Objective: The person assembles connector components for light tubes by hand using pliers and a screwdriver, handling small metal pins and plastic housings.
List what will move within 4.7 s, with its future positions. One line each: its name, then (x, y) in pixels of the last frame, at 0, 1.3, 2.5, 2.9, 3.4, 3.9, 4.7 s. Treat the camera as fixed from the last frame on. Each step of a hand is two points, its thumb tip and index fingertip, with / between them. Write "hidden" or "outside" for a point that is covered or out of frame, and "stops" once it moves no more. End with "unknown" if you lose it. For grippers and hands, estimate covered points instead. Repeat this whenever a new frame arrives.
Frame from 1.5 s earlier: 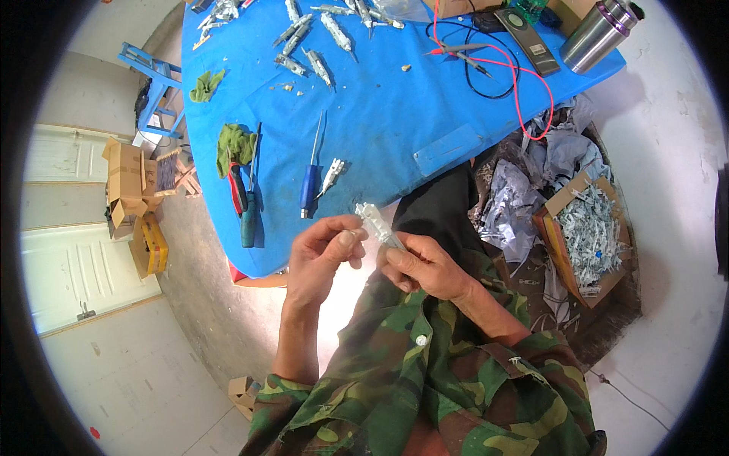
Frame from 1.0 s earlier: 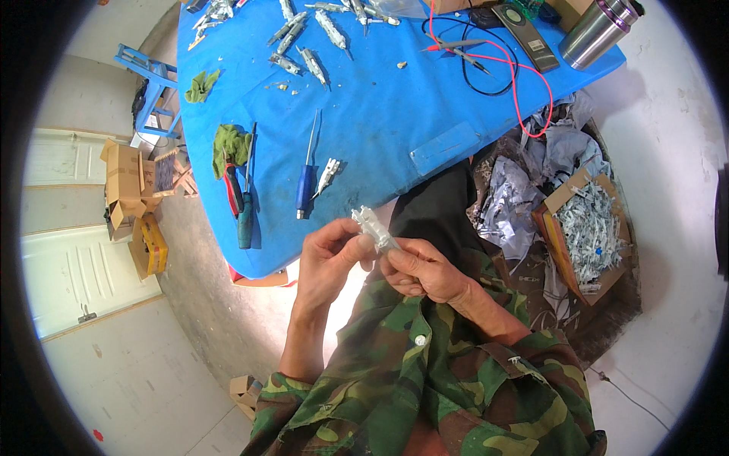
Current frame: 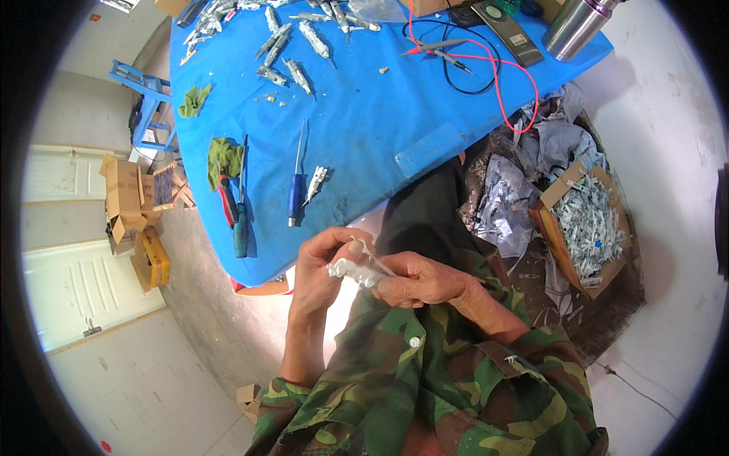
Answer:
slim metal and plastic assembly with pin tip: (374, 279) (415, 211) (443, 208) (441, 205) (443, 200) (452, 211) (518, 199)
thin white plastic strip: (376, 261) (395, 276) (406, 243) (427, 200) (418, 199) (425, 221) (467, 165)
short white plastic housing: (343, 269) (407, 169) (441, 163) (446, 162) (441, 161) (450, 167) (533, 171)
left hand: (356, 242)/(363, 241) (368, 286)/(375, 287) (378, 221)/(384, 217) (402, 225)/(410, 213) (433, 235)/(427, 228) (441, 236)/(441, 239) (484, 183)/(481, 187)
right hand: (378, 286)/(376, 295) (425, 221)/(408, 222) (444, 214)/(437, 211) (443, 209)/(436, 205) (438, 218)/(439, 207) (454, 216)/(445, 212) (523, 195)/(511, 189)

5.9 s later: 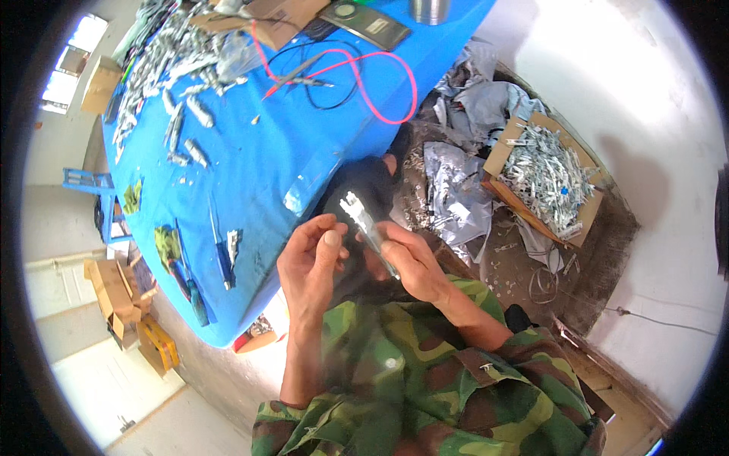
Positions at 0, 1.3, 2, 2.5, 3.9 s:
slim metal and plastic assembly with pin tip: (375, 237) (357, 260) (373, 239) (384, 226) (326, 271)
short white plastic housing: (355, 207) (288, 258) hidden hidden hidden
left hand: (330, 229)/(332, 218) (258, 251)/(280, 246) (436, 222)/(422, 177) (351, 244)/(344, 233) (309, 278)/(301, 258)
right hand: (383, 243)/(361, 241) (354, 271)/(356, 263) (383, 228)/(371, 222) (385, 227)/(376, 209) (356, 278)/(351, 261)

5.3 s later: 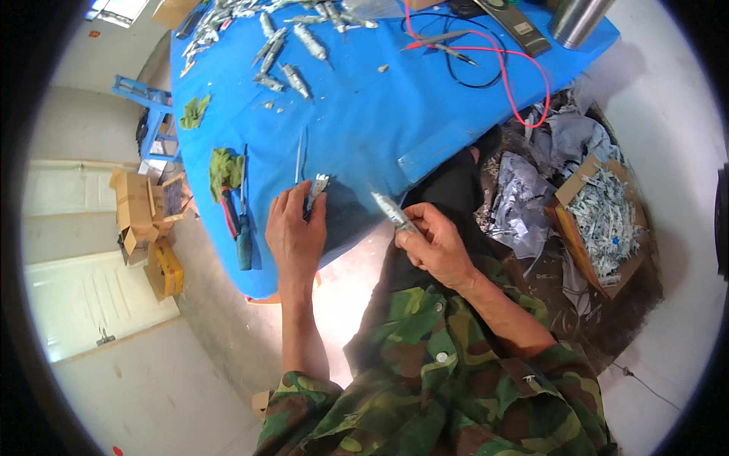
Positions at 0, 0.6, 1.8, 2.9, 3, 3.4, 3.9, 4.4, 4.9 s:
slim metal and plastic assembly with pin tip: (395, 214) (379, 215) (383, 200) stops
tapered white plastic housing piece: (318, 189) (337, 150) hidden hidden hidden hidden hidden hidden hidden
green-handled screwdriver: (244, 219) (244, 219) (244, 219) (238, 213) (238, 214) (241, 221) (254, 233) (305, 275) (306, 272)
left hand: (314, 199)/(305, 189) (329, 167)/(329, 150) (297, 207)/(278, 197) (246, 219)/(236, 217) (238, 223)/(228, 222) (252, 240)/(236, 243) (255, 259)/(254, 258) (297, 303)/(283, 285) (295, 301)/(288, 287)
right hand: (401, 237)/(400, 222) (384, 236)/(379, 218) (389, 222)/(383, 215) (396, 218)/(387, 221) (396, 218)/(388, 220) (395, 217)/(388, 220) (392, 216)/(387, 220) (389, 217)/(382, 223) (389, 218)/(379, 221)

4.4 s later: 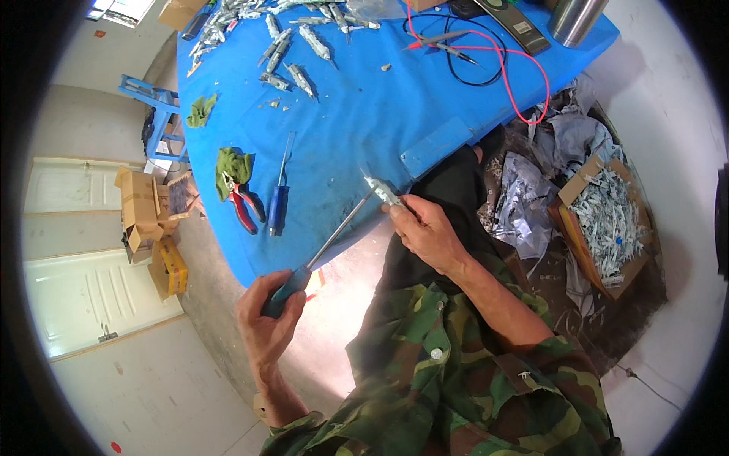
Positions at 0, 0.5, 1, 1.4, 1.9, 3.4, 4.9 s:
slim metal and plastic assembly with pin tip: (387, 196) (388, 197) (388, 200) (393, 202) (400, 202) (412, 212) (392, 196)
green-handled screwdriver: (309, 266) (309, 261) (318, 274) (320, 271) (319, 274) (326, 268) (326, 258)
left hand: (299, 294)/(287, 276) (297, 292)/(291, 277) (299, 304)/(294, 287) (299, 301)/(293, 284) (299, 305)/(291, 287) (314, 298)/(305, 284) (321, 283)/(311, 263)
right hand: (393, 211)/(386, 218) (393, 212)/(383, 215) (398, 222)/(391, 209) (403, 225)/(398, 205) (408, 214)/(401, 195) (420, 196)/(398, 200) (398, 204)/(398, 223)

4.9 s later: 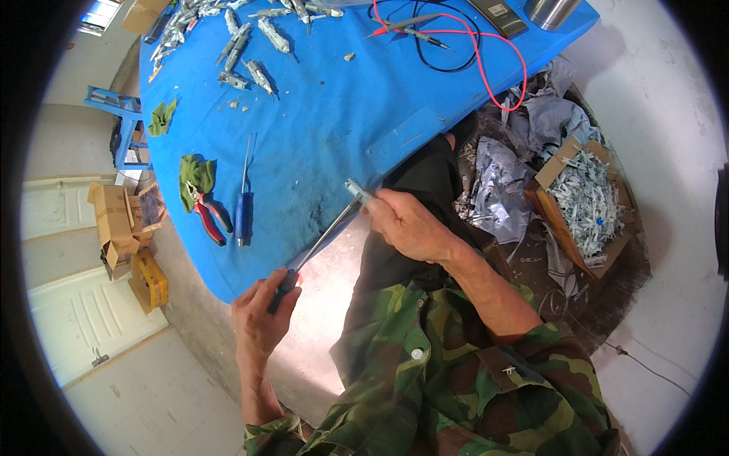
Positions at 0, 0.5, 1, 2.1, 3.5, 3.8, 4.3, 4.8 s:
slim metal and plastic assembly with pin tip: (362, 195) (361, 194) (360, 193) (361, 182) stops
green-handled screwdriver: (298, 268) (301, 270) (300, 274) (291, 266) (295, 265) (297, 268) (294, 268) (278, 265)
left hand: (296, 291)/(284, 272) (299, 292)/(289, 275) (295, 298)/(285, 278) (291, 290)/(278, 269) (295, 289)/(283, 271) (291, 293)/(279, 272) (291, 289)/(284, 268) (268, 291)/(264, 267)
right hand: (369, 203)/(371, 222) (369, 204)/(372, 222) (366, 208)/(370, 224) (369, 195)/(373, 219) (367, 193)/(382, 211) (367, 194)/(382, 212) (364, 199)/(382, 208) (364, 205)/(387, 205)

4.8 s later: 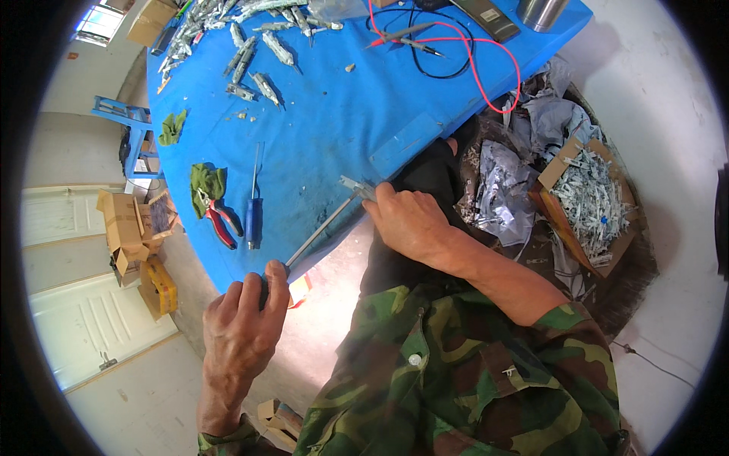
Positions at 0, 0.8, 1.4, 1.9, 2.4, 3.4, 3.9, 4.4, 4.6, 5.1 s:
green-handled screwdriver: (286, 266) (301, 269) (296, 272) (291, 268) (295, 272) (298, 269) (295, 270) (309, 274) (277, 279) (297, 276)
left hand: (276, 290)/(273, 267) (294, 299)/(290, 271) (287, 300)/(285, 267) (287, 299)/(280, 268) (291, 300)/(286, 270) (296, 294)/(290, 270) (291, 297)/(287, 270) (300, 298)/(299, 277) (275, 301)/(273, 280) (292, 299)/(289, 277)

